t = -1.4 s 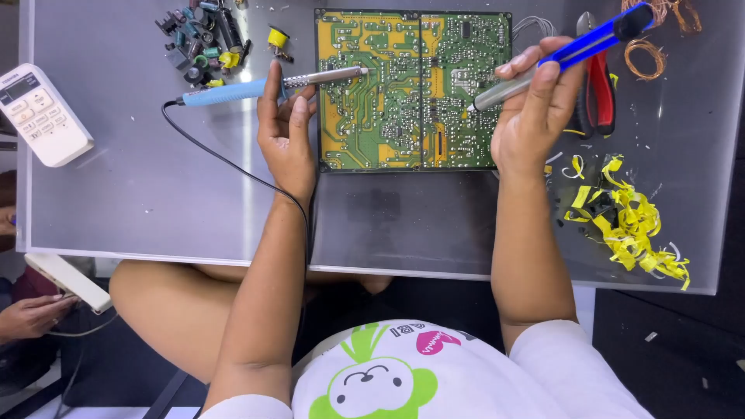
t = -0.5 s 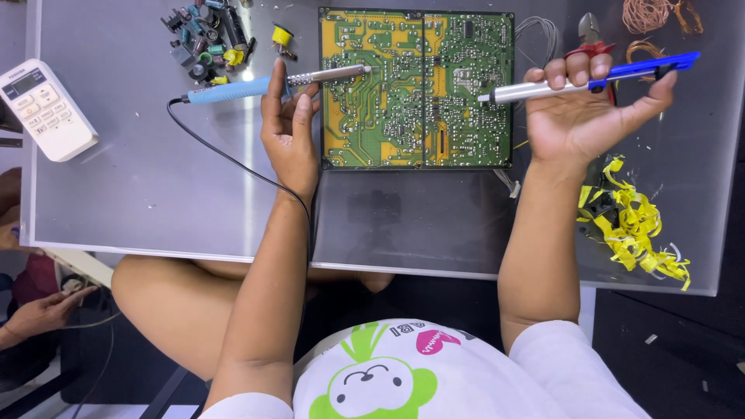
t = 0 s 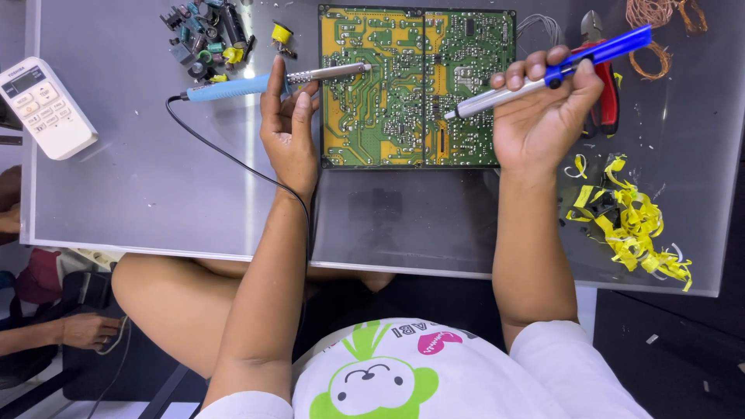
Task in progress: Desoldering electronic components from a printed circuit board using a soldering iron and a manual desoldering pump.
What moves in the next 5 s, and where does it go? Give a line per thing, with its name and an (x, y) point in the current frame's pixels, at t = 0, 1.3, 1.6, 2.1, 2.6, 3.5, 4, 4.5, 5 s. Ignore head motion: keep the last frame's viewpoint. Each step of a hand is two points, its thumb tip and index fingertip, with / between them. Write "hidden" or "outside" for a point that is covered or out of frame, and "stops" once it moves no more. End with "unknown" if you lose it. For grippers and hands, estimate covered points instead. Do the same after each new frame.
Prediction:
blue and silver desoldering pump: (549, 77) (474, 88) (517, 69) (526, 67) (532, 67) (471, 89) (478, 102) (473, 96) (497, 97)
right hand: (583, 66)/(553, 62) (464, 100)/(456, 79) (532, 66)/(517, 40) (555, 63)/(520, 36) (556, 63)/(528, 38) (466, 103)/(454, 71) (565, 102)/(461, 116) (493, 85)/(456, 89) (535, 88)/(478, 73)

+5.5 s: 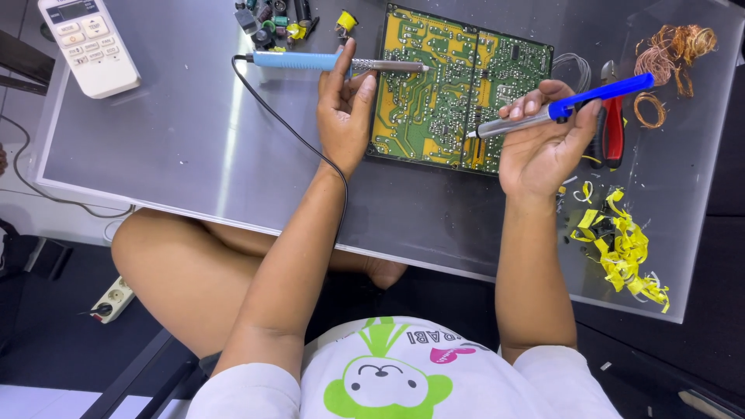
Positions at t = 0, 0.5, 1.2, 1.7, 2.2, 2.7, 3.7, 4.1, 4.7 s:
blue and silver desoldering pump: (558, 109) (548, 108) (520, 92) (564, 124) (572, 110) (558, 109) (542, 95) (532, 85) (546, 100)
right hand: (596, 106)/(544, 90) (579, 102)/(530, 90) (517, 101)/(510, 82) (593, 118)/(571, 112) (651, 129)/(559, 110) (623, 106)/(546, 113) (564, 83)/(534, 89) (542, 85)/(518, 64) (562, 102)/(540, 84)

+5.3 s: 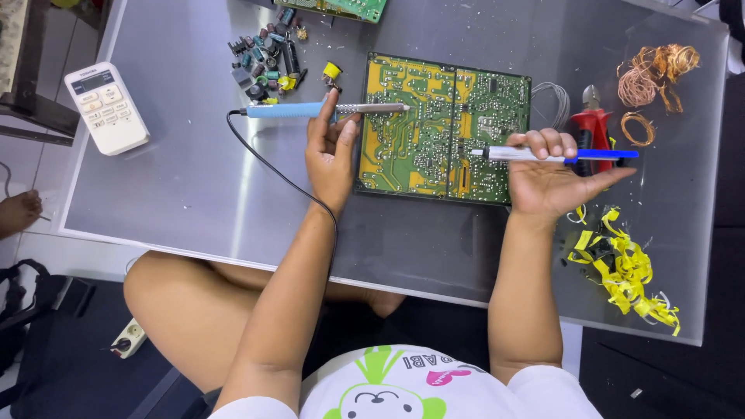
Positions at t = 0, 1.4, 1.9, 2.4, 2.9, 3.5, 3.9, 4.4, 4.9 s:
blue and silver desoldering pump: (556, 155) (533, 136) (478, 113) (533, 144) (560, 167) (524, 141) (505, 137) (490, 124) (527, 148)
right hand: (631, 173)/(571, 163) (568, 133)/(539, 122) (474, 120)/(468, 99) (567, 139)/(544, 119) (651, 184)/(554, 175) (545, 132)/(540, 116) (528, 127)/(512, 111) (493, 129)/(482, 109) (548, 146)/(534, 131)

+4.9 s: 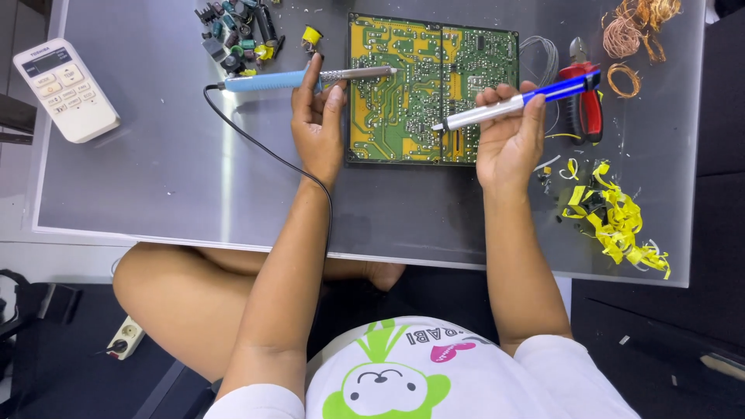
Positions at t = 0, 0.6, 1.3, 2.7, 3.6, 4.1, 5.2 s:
blue and silver desoldering pump: (519, 104) (550, 103) (512, 78) (544, 125) (575, 112) (516, 78) (444, 56)
right hand: (541, 99)/(526, 85) (632, 100)/(553, 101) (539, 62)/(513, 62) (585, 119)/(560, 108) (615, 101)/(587, 101) (550, 61)/(519, 62) (446, 57)/(423, 48)

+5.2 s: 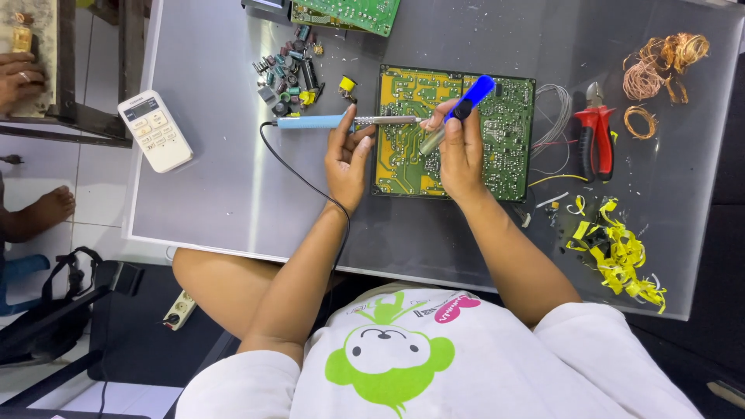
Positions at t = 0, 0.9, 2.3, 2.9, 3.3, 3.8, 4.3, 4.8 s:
blue and silver desoldering pump: (454, 119) (551, 128) (464, 93) (430, 109) (474, 120) (524, 120) (532, 127) (490, 107)
right hand: (455, 121)/(437, 110) (642, 123)/(554, 126) (478, 80)/(466, 65) (424, 121)/(412, 102) (463, 121)/(463, 110) (547, 106)/(529, 100) (586, 108)/(536, 100) (499, 94)/(509, 58)

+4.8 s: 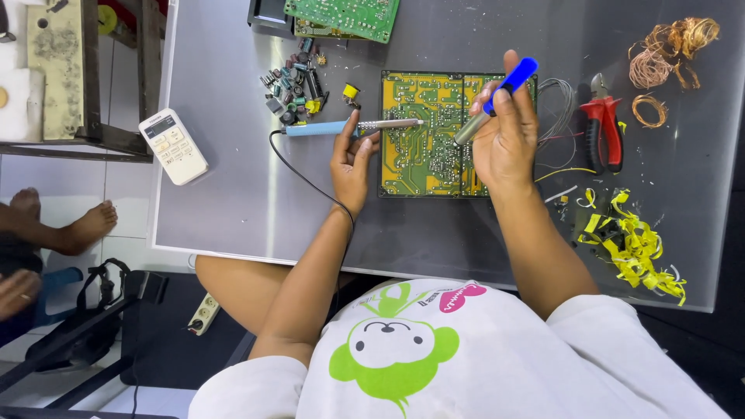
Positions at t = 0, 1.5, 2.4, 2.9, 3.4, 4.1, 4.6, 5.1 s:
light blue soldering iron: (350, 127) (351, 128) (352, 128) (353, 127) (352, 129) (352, 130) (391, 133) (446, 143)
blue and silver desoldering pump: (492, 106) (479, 117) (535, 115) (575, 118) (552, 95) (516, 89) (501, 82) (494, 101)
left hand: (366, 141)/(355, 115) (366, 143)/(351, 114) (367, 142)/(352, 114) (369, 143)/(356, 116) (368, 143)/(356, 117) (368, 147)/(355, 120) (410, 154)/(422, 137) (457, 151)/(457, 146)
right hand: (500, 93)/(509, 57) (471, 122)/(474, 100) (560, 104)/(553, 92) (659, 98)/(589, 106) (576, 77)/(584, 46) (524, 75)/(536, 40) (498, 87)/(502, 58) (486, 108)/(505, 101)

